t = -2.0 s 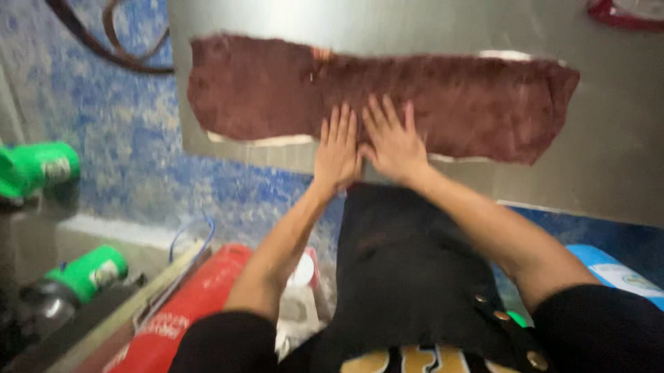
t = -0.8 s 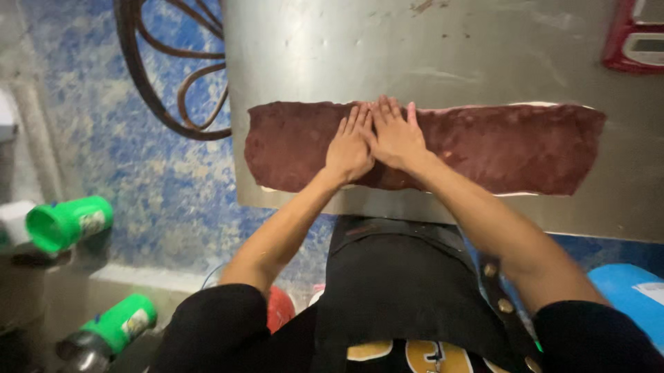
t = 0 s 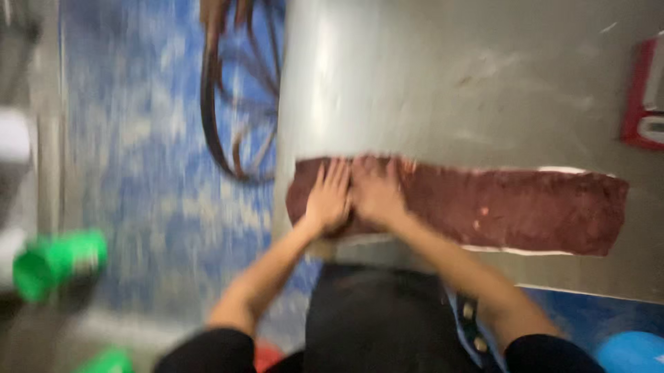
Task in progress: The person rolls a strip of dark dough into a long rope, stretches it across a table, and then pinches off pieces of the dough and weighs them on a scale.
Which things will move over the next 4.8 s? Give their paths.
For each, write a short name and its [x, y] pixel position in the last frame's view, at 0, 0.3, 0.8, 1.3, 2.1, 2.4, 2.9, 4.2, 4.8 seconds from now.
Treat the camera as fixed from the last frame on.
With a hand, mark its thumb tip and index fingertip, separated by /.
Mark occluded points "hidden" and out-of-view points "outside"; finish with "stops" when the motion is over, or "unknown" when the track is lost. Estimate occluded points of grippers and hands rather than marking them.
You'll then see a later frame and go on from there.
left hand: [355, 194]/[349, 162] [330, 190]/[330, 163] [302, 200]/[301, 171] [301, 211]/[299, 181] [289, 250]/[288, 220] [286, 253]/[290, 224] [357, 227]/[359, 197] [408, 204]/[417, 175] [466, 213]/[471, 180]
right hand: [352, 195]/[357, 164] [326, 186]/[339, 158] [303, 190]/[312, 168] [294, 194]/[306, 166] [285, 257]/[292, 221] [288, 264]/[293, 229] [353, 254]/[373, 227] [410, 197]/[426, 171] [465, 207]/[480, 180]

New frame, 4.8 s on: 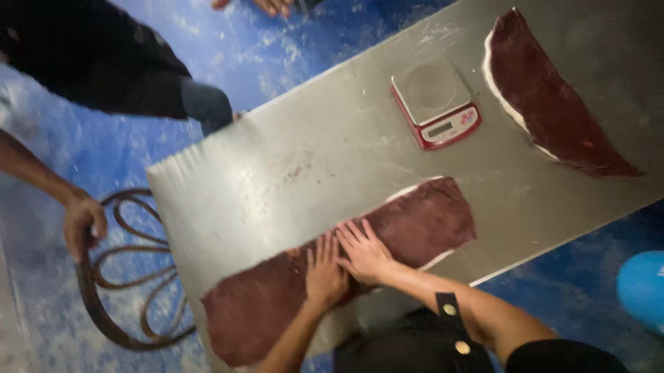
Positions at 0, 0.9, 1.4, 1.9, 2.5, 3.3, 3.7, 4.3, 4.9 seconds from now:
left hand: [346, 263]/[334, 236] [366, 248]/[357, 221] [369, 248]/[353, 225] [392, 233]/[381, 206] [418, 216]/[410, 190] [443, 221]/[436, 191] [453, 247]/[442, 215] [429, 249]/[412, 226] [356, 277]/[334, 258]
right hand: [339, 261]/[339, 232] [371, 253]/[368, 228] [373, 256]/[370, 230] [387, 231]/[387, 199] [412, 219]/[414, 190] [435, 202]/[435, 178] [440, 226]/[444, 202] [424, 218]/[430, 194] [355, 266]/[351, 237]

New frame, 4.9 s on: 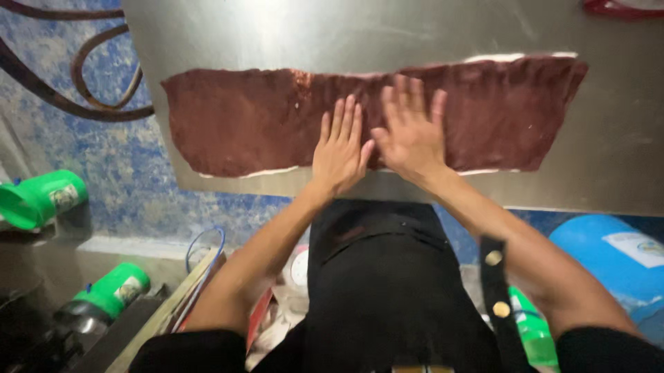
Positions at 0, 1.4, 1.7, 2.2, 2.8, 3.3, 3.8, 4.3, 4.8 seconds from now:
long dark brown and white dough strip: [368, 122] [368, 122] [368, 122] [368, 122] [368, 122] [368, 105] [363, 102] stops
left hand: [371, 142]/[356, 105] [248, 107]/[221, 68] [241, 114]/[230, 76] [200, 121]/[190, 80] [193, 100]/[171, 62] [199, 164]/[187, 144] [193, 166]/[179, 148] [193, 168]/[185, 160] [187, 169]/[180, 162]
right hand: [377, 128]/[392, 86] [259, 95]/[265, 54] [238, 97]/[248, 61] [202, 106]/[208, 68] [183, 106]/[192, 65] [228, 161]/[227, 147] [218, 153]/[228, 150] [225, 164]/[227, 156] [234, 183]/[226, 168]

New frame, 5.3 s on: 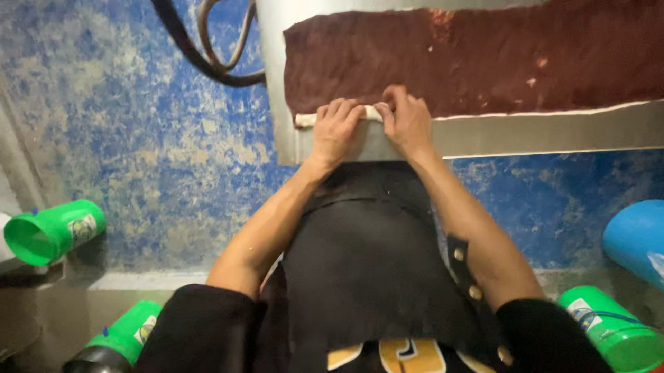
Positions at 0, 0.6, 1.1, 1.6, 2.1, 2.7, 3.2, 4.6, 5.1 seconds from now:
long dark brown and white dough strip: [477, 62] [493, 62] [488, 63] [486, 65] [489, 67] [491, 63] [490, 58] [532, 49] [519, 44]
left hand: [362, 118]/[364, 103] [385, 106]/[388, 90] [392, 95]/[388, 91] [404, 91]/[401, 87] [414, 104]/[421, 90] [452, 99]/[464, 81] [451, 86]/[458, 78] [543, 97]/[555, 76] [532, 110]/[556, 83]
right hand: [379, 105]/[386, 98] [399, 94]/[404, 91] [411, 125]/[415, 107] [426, 115]/[431, 99] [441, 118]/[457, 97] [464, 89]/[464, 87] [474, 109]/[499, 94] [550, 79]/[558, 80] [561, 90]/[572, 84]

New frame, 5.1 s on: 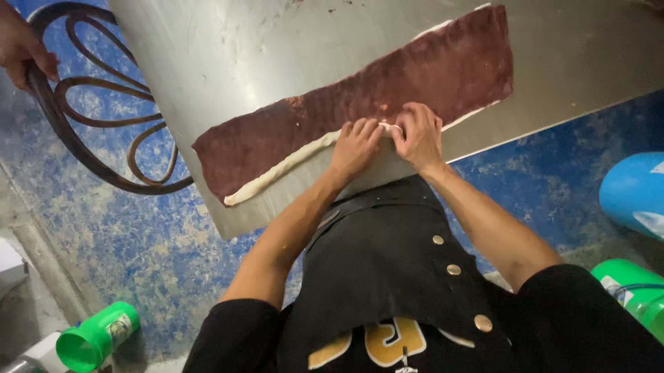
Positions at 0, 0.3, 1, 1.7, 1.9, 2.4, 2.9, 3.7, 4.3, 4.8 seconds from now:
long dark brown and white dough strip: [358, 102] [357, 103] [365, 101] [369, 99] [368, 96] [376, 93] [378, 94] [386, 89] [391, 80] [389, 81]
left hand: [378, 149]/[382, 127] [379, 134]/[379, 121] [404, 143]/[409, 120] [425, 112]/[419, 107] [425, 103]/[417, 102] [439, 105]/[435, 100] [457, 100]/[454, 90] [479, 88]/[484, 62] [508, 83]/[511, 60] [493, 71]/[490, 71]
right hand: [393, 129]/[398, 122] [394, 142]/[399, 127] [419, 126]/[423, 121] [437, 105]/[444, 104] [431, 126]/[442, 108] [453, 98]/[461, 96] [464, 90]/[472, 90] [493, 88]/[494, 83] [502, 72]/[506, 69] [513, 66]/[516, 56]

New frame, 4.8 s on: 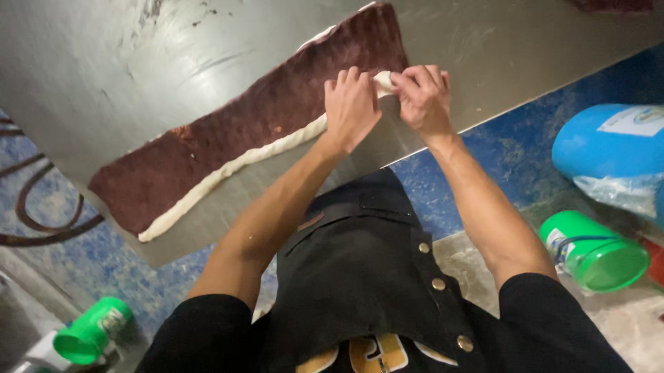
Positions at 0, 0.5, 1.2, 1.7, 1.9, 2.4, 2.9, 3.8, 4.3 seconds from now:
long dark brown and white dough strip: [259, 119] [244, 135] [238, 148] [229, 137] [238, 143] [233, 144] [230, 140] [214, 143] [221, 149]
left hand: [373, 95]/[370, 94] [383, 92]/[378, 80] [371, 106]/[366, 98] [337, 135]/[326, 109] [328, 131]/[324, 116] [305, 134]/[299, 119] [293, 131]/[287, 124] [255, 145]/[250, 145] [228, 172]/[223, 163]
right hand: [392, 90]/[393, 78] [395, 99]/[390, 78] [374, 102]/[368, 90] [365, 90]/[366, 74] [358, 102]/[359, 95] [327, 121]/[327, 111] [306, 136]/[301, 123] [269, 137]/[261, 125] [254, 142]/[250, 132]

